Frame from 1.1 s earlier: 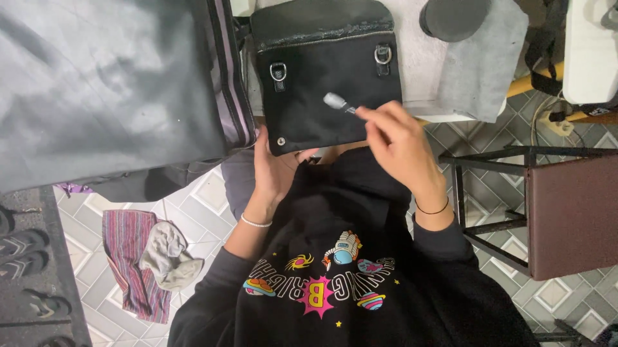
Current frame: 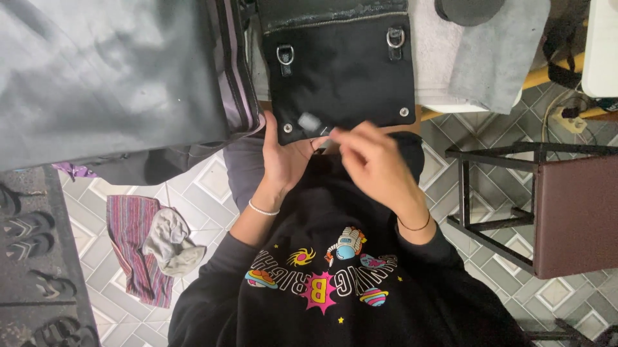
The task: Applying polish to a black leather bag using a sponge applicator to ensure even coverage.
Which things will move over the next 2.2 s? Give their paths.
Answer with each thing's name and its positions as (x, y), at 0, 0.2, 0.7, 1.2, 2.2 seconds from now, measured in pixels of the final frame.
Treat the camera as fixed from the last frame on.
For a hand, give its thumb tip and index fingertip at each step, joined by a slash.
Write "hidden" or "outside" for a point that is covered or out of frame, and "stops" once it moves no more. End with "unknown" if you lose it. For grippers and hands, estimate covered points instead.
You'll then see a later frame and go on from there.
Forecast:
small brush with white head: (321, 128) (317, 128) (368, 80) (361, 69) (339, 117)
left hand: (270, 114)/(320, 105) (270, 119)/(316, 109) (268, 108)/(312, 93) (271, 112)/(300, 98) (272, 105)/(304, 91)
right hand: (343, 147)/(331, 139) (340, 146)/(327, 137) (386, 104)/(377, 87) (378, 90)/(367, 78) (366, 124)/(351, 115)

